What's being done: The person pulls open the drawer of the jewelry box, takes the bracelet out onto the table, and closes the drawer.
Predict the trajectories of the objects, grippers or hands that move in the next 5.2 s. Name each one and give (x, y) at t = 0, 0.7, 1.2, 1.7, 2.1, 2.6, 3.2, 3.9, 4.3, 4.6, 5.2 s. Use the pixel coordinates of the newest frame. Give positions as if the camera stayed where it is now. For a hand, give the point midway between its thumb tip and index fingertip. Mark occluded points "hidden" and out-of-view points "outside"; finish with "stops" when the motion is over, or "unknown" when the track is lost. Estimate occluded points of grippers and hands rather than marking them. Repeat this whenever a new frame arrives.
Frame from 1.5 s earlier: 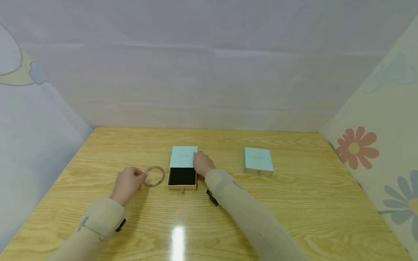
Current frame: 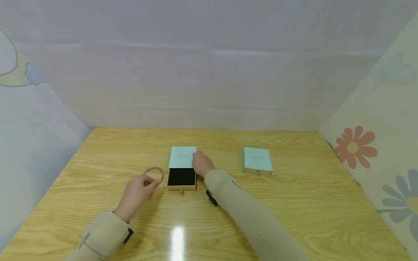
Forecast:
left hand: (163, 185) (167, 188) (171, 192) (176, 193) (177, 193) (181, 197) (186, 194) (188, 195) (186, 192) stops

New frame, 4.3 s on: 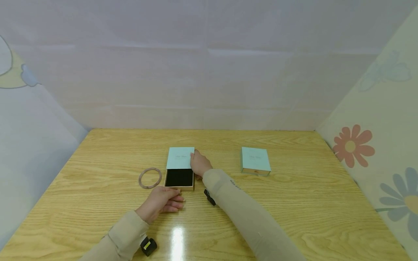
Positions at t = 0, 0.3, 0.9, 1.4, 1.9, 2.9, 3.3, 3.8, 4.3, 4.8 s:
left hand: (184, 193) (183, 191) (183, 190) (184, 189) (184, 188) (184, 186) (184, 186) (184, 185) stops

